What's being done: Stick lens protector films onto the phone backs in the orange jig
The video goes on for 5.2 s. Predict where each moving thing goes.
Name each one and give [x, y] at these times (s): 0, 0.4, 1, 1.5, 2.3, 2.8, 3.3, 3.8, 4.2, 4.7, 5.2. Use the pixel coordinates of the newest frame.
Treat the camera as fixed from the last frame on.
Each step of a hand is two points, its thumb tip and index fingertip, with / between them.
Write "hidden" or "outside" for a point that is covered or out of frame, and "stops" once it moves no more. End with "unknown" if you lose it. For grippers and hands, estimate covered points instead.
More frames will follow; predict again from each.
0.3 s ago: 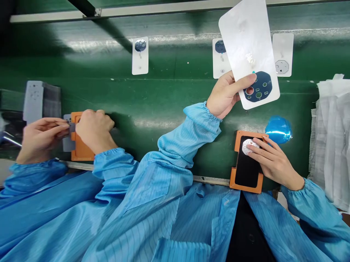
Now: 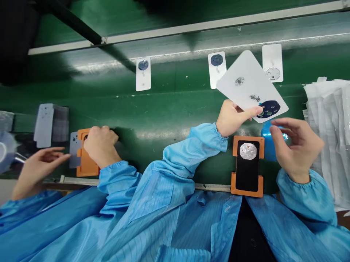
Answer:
white phone back cover: [252, 87] [263, 113] [270, 119] [268, 121] [252, 170] [252, 170] [250, 169] [249, 168] [248, 167] [248, 167] [296, 147]
round camera lens protector: [248, 151] [248, 151] [248, 151] [248, 151] hidden hidden hidden hidden hidden hidden [269, 140]
left hand: [265, 108]/[259, 109] [270, 119]/[273, 118] [275, 130]/[285, 114] [276, 135]/[282, 117] [243, 169]/[254, 159] [243, 174]/[250, 162] [239, 168]/[243, 158] [248, 147]/[248, 137] [253, 145]/[246, 141] [246, 153]/[250, 137] [271, 151]/[271, 134]
right hand: [273, 130]/[275, 123] [276, 116]/[274, 117] [283, 116]/[278, 119] [283, 119]/[281, 123] [281, 166]/[273, 156] [268, 175]/[260, 168] [261, 170]/[250, 157] [259, 171]/[249, 157] [261, 172]/[250, 158] [256, 174]/[248, 159] [294, 159]/[290, 142]

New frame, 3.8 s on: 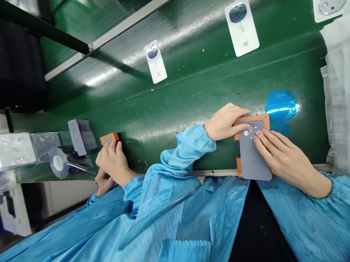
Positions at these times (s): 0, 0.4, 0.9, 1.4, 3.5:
white phone back cover: [255, 150] [254, 149] [254, 149] [308, 118] [237, 17]
white phone back cover: [242, 28] [242, 28] [242, 28] [242, 28] outside
round camera lens protector: hidden hidden hidden [268, 116] [218, 24]
left hand: [250, 128]/[250, 116] [257, 124]/[249, 121] [250, 134]/[253, 116] [270, 129]/[273, 108] [248, 88]/[248, 87]
right hand: [266, 151]/[252, 139] [268, 153]/[253, 139] [263, 155]/[251, 140] [306, 133]/[298, 112] outside

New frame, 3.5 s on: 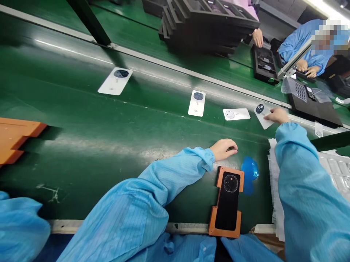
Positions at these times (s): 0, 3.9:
white phone back cover: [264, 115] [228, 123]
left hand: [236, 150]/[235, 149] [230, 123]/[232, 123]
right hand: [261, 114]/[267, 116] [250, 195]/[246, 186]

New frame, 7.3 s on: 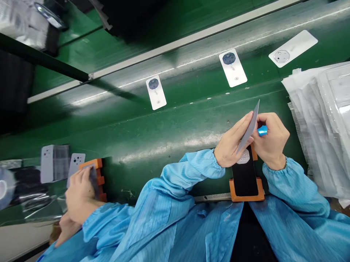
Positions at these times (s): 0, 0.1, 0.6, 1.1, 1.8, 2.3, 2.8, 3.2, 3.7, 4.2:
white phone back cover: [249, 126] [245, 121] [248, 183] [249, 177] [244, 172] [245, 172] [274, 146] [274, 121] [238, 53] [251, 52]
white phone back cover: [232, 67] [232, 67] [232, 67] [232, 67] [232, 67] [232, 67] [232, 67] [232, 67] [232, 67] [260, 11]
round camera lens protector: [243, 156] [243, 156] hidden hidden hidden hidden [247, 144] [237, 130] [223, 58] [240, 55]
left hand: [252, 139]/[256, 116] [241, 128]/[246, 115] [234, 182]/[245, 160] [237, 178]/[244, 165] [231, 181]/[239, 165] [243, 145]/[240, 143] [240, 148]/[246, 137] [235, 134]/[229, 133] [223, 120]/[224, 121] [222, 119]/[222, 121]
right hand: [255, 122]/[251, 125] [259, 122]/[257, 124] [279, 150]/[277, 146] [262, 174]/[248, 167] [257, 176]/[245, 163] [259, 177]/[245, 163] [272, 148]/[269, 144] [241, 128]/[248, 125] [246, 70]/[254, 64] [284, 38]/[295, 31]

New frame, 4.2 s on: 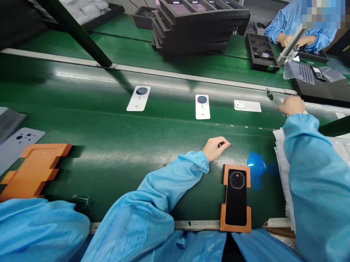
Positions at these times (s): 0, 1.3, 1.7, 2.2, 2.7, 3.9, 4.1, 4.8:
white phone back cover: [277, 100] [244, 130] [233, 134] [230, 128] [241, 138] [225, 136] [234, 181] [241, 199]
round camera lens protector: hidden hidden [288, 192] [237, 179] stops
left hand: [229, 144]/[228, 146] [241, 139]/[235, 132] [238, 137]/[229, 136] [234, 133]/[231, 135] [246, 149]/[243, 150] [230, 142]/[232, 143] [235, 175]/[243, 167] [229, 193]/[236, 184]

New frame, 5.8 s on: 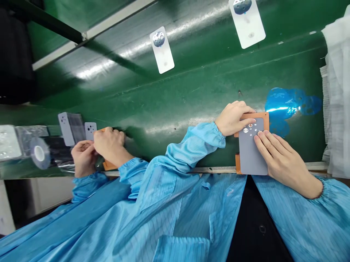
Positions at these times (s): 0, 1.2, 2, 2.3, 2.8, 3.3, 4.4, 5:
white phone back cover: [253, 146] [248, 9] stops
white phone back cover: [247, 20] hidden hidden [210, 56] [206, 43] [204, 41] [243, 90] [246, 92]
round camera lens protector: hidden hidden outside outside [297, 127] [250, 127] stops
left hand: [255, 120]/[255, 113] [240, 96]/[243, 97] unknown

